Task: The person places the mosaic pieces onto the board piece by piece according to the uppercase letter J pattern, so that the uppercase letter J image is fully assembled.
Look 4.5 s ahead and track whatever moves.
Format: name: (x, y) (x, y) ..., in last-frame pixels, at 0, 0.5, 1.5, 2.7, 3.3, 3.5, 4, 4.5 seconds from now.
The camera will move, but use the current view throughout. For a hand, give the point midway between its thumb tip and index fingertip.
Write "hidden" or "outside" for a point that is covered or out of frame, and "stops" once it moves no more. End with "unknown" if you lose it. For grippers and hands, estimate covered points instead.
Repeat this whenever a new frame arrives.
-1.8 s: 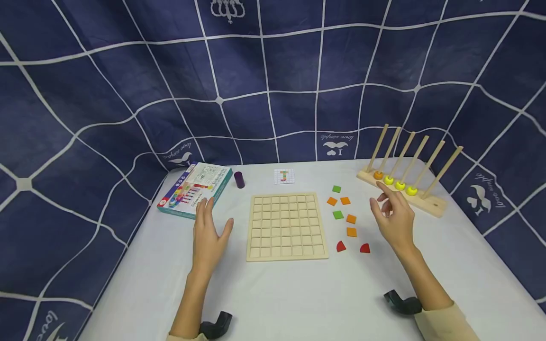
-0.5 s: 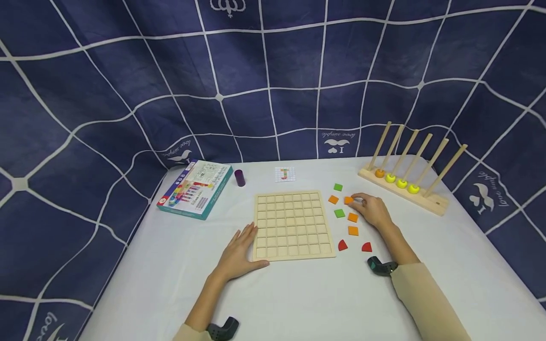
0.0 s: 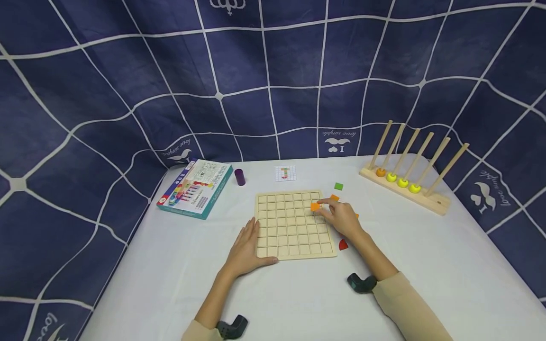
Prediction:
orange square tile: (316, 207) (285, 201) (280, 204) stops
green square tile: (339, 186) (339, 186) (339, 186) (337, 186) (302, 203) (296, 204) (290, 203) (289, 204)
right hand: (316, 208) (284, 202) (289, 204) (336, 188) (301, 205) (294, 206) (287, 205) (288, 204)

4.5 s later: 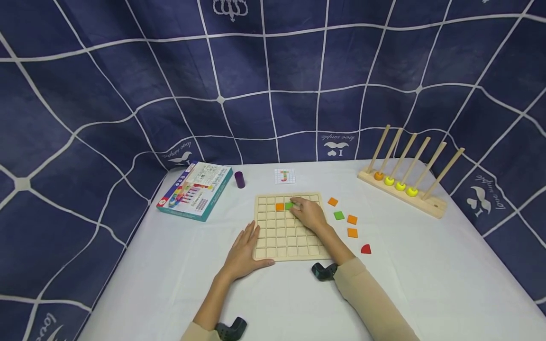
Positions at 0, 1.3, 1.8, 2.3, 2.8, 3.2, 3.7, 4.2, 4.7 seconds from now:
orange square tile: (333, 202) (333, 202) (312, 201) (298, 205) stops
orange square tile: (352, 220) (352, 220) (352, 220) (352, 220) (352, 220) (352, 220) (352, 219) (352, 219) (343, 213)
right hand: (287, 206) (333, 204) (310, 202) (296, 206) (297, 205) (311, 207) (344, 214) (355, 222) (345, 215)

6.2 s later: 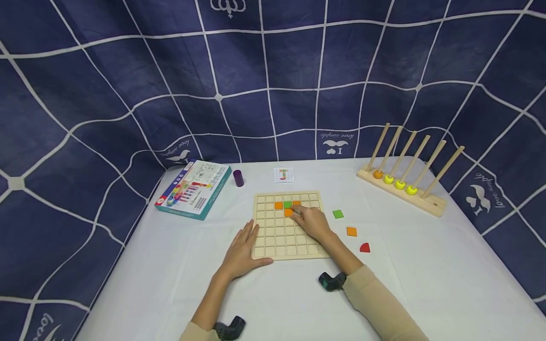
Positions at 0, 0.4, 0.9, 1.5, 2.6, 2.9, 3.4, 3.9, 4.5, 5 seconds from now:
green square tile: (338, 214) (338, 214) (338, 215) (338, 216) (289, 219) stops
orange square tile: (352, 231) (352, 231) (352, 231) (352, 231) (352, 231) (352, 231) (352, 231) (352, 231) (352, 230) (341, 224)
right hand: (288, 213) (288, 215) (320, 214) (339, 219) (288, 221) (288, 222) (289, 220) (323, 220) (352, 236) (341, 229)

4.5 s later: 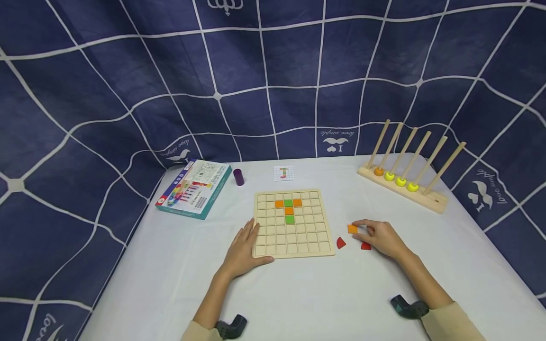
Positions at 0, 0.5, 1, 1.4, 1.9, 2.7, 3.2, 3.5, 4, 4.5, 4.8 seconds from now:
orange square tile: (352, 228) (341, 222) (306, 223) (290, 227) stops
red quarter-circle tile: (365, 246) (365, 246) (365, 246) (365, 246) (365, 246) hidden hidden (366, 244) (353, 224) (354, 222) (350, 223)
right hand: (353, 234) (342, 227) (304, 227) (288, 229) (287, 230) (311, 229) (357, 242) (364, 247) (351, 227) (356, 225) (349, 227)

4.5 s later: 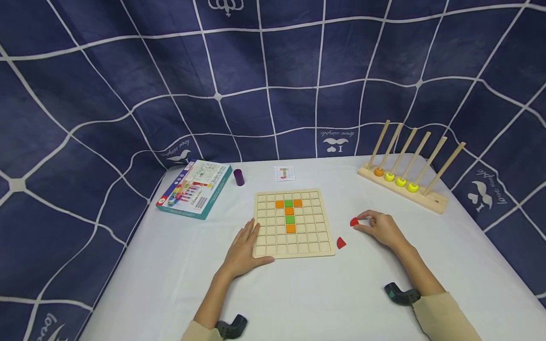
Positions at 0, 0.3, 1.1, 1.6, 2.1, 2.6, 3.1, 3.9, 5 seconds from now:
red quarter-circle tile: (354, 222) (350, 223) (348, 222) (312, 229) (293, 236) stops
red quarter-circle tile: (341, 242) (341, 242) (341, 242) (341, 242) (341, 242) (341, 242) (341, 242) (341, 241) (346, 226)
right hand: (356, 225) (349, 227) (346, 225) (308, 233) (288, 241) (286, 241) (298, 237) (340, 244) (345, 229)

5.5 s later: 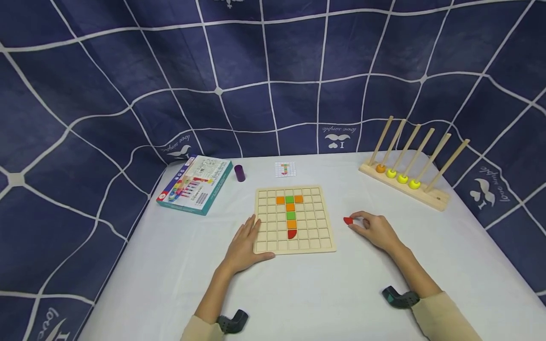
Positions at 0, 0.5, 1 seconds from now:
red quarter-circle tile: (348, 221) (300, 231) (281, 235)
right hand: (349, 224) (299, 235) (279, 239)

